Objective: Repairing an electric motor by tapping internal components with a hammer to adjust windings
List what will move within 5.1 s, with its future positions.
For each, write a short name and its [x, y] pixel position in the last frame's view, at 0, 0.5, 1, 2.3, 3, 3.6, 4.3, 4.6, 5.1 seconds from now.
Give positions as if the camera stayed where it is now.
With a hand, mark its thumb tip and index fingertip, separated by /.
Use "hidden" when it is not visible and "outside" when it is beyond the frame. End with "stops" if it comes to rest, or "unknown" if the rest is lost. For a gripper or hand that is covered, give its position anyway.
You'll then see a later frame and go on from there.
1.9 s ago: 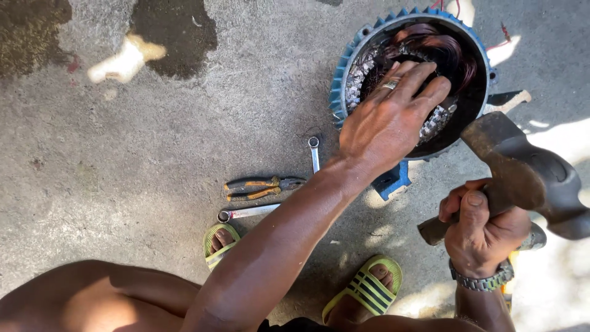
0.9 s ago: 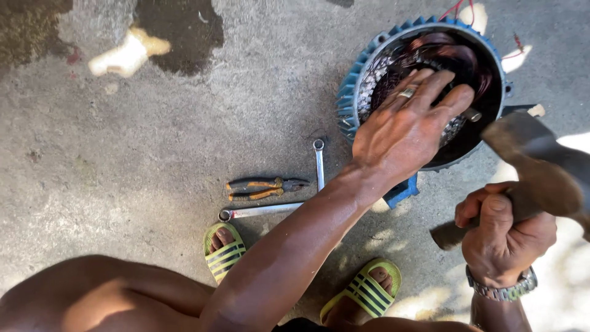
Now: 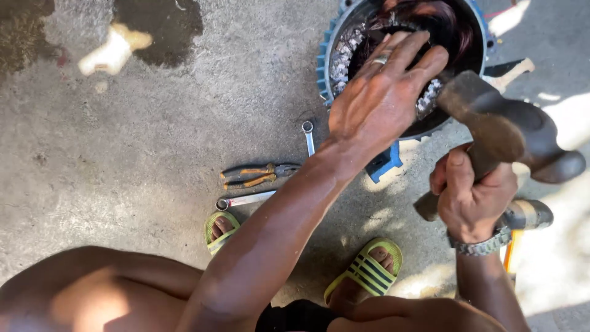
ball-peen hammer: [502, 129] [499, 132] [487, 118] [450, 214] [587, 219] [493, 196] [512, 176] [485, 176] [459, 172]
steel chisel: [435, 75] [440, 75] hidden hidden hidden [363, 46] [425, 80] [403, 72] [401, 58]
left hand: [409, 75]/[434, 56] [413, 74]/[439, 59] [396, 68]/[430, 45] [348, 13]/[335, 24] [371, 9]/outside [346, 40]/[353, 27] [416, 95]/[441, 96] [385, 71]/[417, 73] [391, 61]/[418, 64]
right hand: [466, 156]/[460, 159] [465, 157]/[462, 161] [455, 151]/[451, 160] [427, 232]/[422, 241] [547, 250]/[551, 240] [462, 232]/[461, 241] [465, 199]/[464, 206] [444, 199]/[442, 205] [425, 197]/[433, 212]

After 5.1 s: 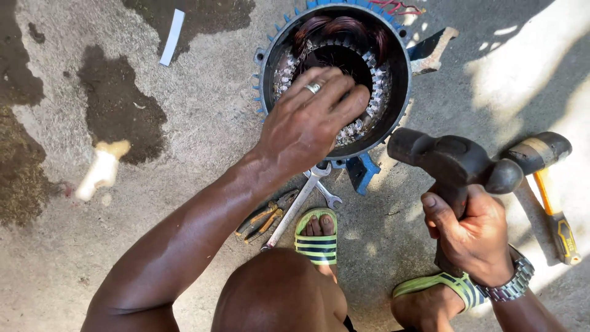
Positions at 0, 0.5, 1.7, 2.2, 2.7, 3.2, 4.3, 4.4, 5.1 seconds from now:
ball-peen hammer: [454, 164] [453, 164] [455, 180] [455, 179] [424, 204] [409, 190] [412, 188] [416, 201] [423, 177]
steel chisel: [344, 88] [335, 78] [335, 88] [330, 87] [340, 93] [337, 93] [334, 91] [333, 91] [323, 109]
left hand: [335, 96]/[359, 91] [340, 103]/[361, 92] [335, 114]/[363, 101] [327, 113]/[357, 94] [327, 108]/[359, 85] [336, 113]/[355, 90] [321, 107]/[356, 92] [322, 109]/[356, 92] [334, 95]/[339, 89]
right hand: [431, 202]/[446, 215] [423, 197]/[426, 205] [416, 206]/[412, 203] [418, 205]/[413, 202] [398, 215]/[403, 202] [382, 209]/[400, 184] [388, 203]/[404, 198] [388, 203]/[409, 202] [398, 199]/[404, 185]

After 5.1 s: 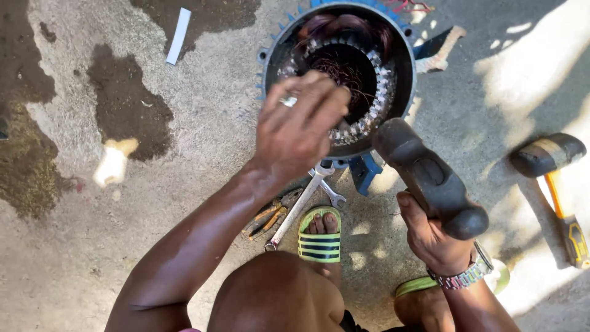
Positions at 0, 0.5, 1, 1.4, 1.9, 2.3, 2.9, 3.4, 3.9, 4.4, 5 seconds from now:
ball-peen hammer: [429, 177] [440, 182] [458, 177] [460, 161] [451, 150] [459, 115] [543, 141] [545, 134] [540, 122] [509, 134] [500, 131]
steel chisel: [327, 109] [267, 80] [317, 58] [227, 22] [264, 47] [230, 100] [361, 127] [263, 112] [364, 138] [349, 115] [341, 112]
blue motor housing with copper windings: [339, 78] [339, 78] [339, 78] [339, 78] [346, 88] [334, 109] [338, 103] stops
left hand: [338, 95]/[342, 88] [290, 77]/[299, 67] [308, 68]/[305, 53] [252, 5]/[245, 34] [296, 49]/[290, 40] [255, 92]/[239, 85] [361, 133]/[376, 129] [300, 91]/[296, 102] [388, 143]/[416, 138] [353, 140]/[381, 122] [353, 140]/[377, 113]
right hand: [403, 199]/[409, 185] [414, 206]/[421, 194] [428, 199]/[431, 191] [411, 188]/[431, 198] [378, 170]/[414, 162] [407, 135]/[426, 145] [474, 158]/[493, 157] [471, 154]/[490, 158] [478, 151]/[480, 161] [457, 163]/[466, 168] [453, 162]/[461, 166]

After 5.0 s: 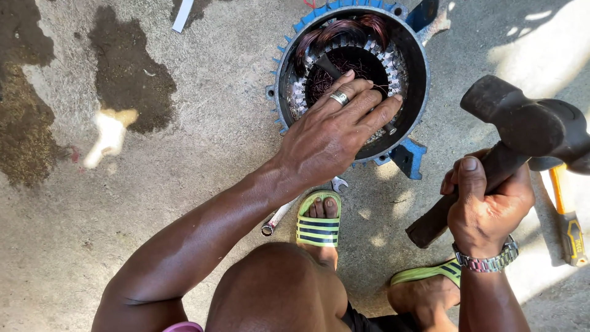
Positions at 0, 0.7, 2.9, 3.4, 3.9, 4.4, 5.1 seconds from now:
ball-peen hammer: [525, 126] [523, 170] [419, 188] [437, 193] [469, 226] [419, 180] [431, 186]
steel chisel: [355, 94] [353, 95] [350, 94] [345, 96] [340, 90] [342, 94] [342, 96]
left hand: [364, 125]/[394, 98] [359, 126]/[390, 97] [357, 117]/[384, 93] [354, 115]/[377, 97] [350, 117]/[376, 97] [343, 111]/[372, 90] [345, 115]/[372, 99]
right hand: [470, 156]/[477, 161] [459, 189]/[450, 185] [390, 210]/[384, 202] [399, 213]/[388, 209] [409, 212]/[403, 206] [390, 206]/[391, 192] [400, 208]/[395, 191]

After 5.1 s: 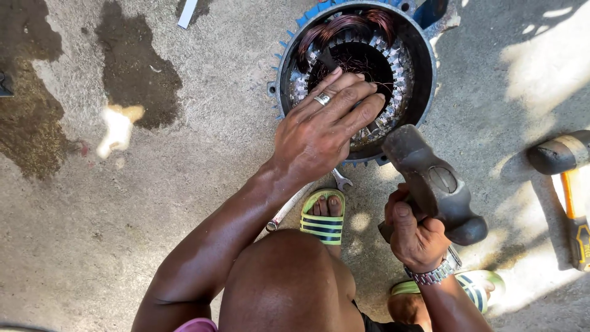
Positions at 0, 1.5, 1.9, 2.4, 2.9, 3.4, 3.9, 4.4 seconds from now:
ball-peen hammer: [433, 184] [436, 199] [463, 227] [430, 185] [437, 205] [424, 218] [444, 208] [440, 199]
steel chisel: [348, 92] [348, 88] [353, 94] [349, 88] [345, 84] [336, 90] [341, 96] [342, 93]
left hand: [350, 112]/[379, 97] [351, 104]/[377, 95] [359, 110]/[379, 96] [354, 107]/[377, 94] [344, 102]/[377, 88] [344, 104]/[372, 92] [350, 108]/[377, 103] [348, 114]/[373, 108]
right hand: [402, 206]/[397, 189] [397, 206]/[392, 192] [402, 210]/[396, 198] [395, 210]/[385, 201] [395, 217]/[383, 213] [384, 209]/[375, 211] [402, 207]/[393, 199] [403, 211]/[401, 201]

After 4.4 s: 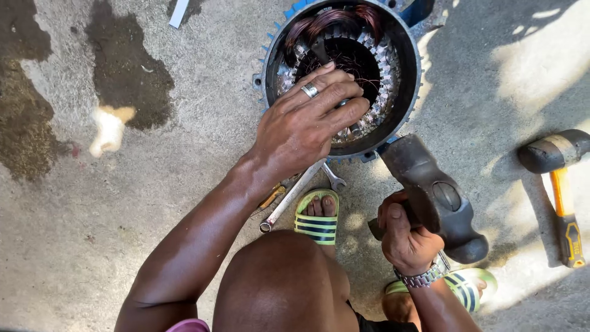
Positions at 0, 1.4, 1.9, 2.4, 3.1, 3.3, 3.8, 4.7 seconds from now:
ball-peen hammer: [433, 196] [417, 239] [370, 194] [407, 229] [362, 184] [368, 186] [402, 209] [387, 207]
left hand: [339, 110]/[363, 103] [339, 109]/[360, 103] [330, 105]/[352, 98] [326, 104]/[352, 102] [329, 100]/[356, 95] [327, 94]/[355, 87] [341, 103]/[360, 104] [341, 112]/[356, 106]
right hand: [396, 208]/[394, 198] [383, 210]/[385, 214] [372, 201]/[385, 191] [377, 207]/[386, 204] [361, 204]/[377, 191] [362, 214]/[379, 212] [400, 202]/[386, 208] [368, 203]/[380, 206]

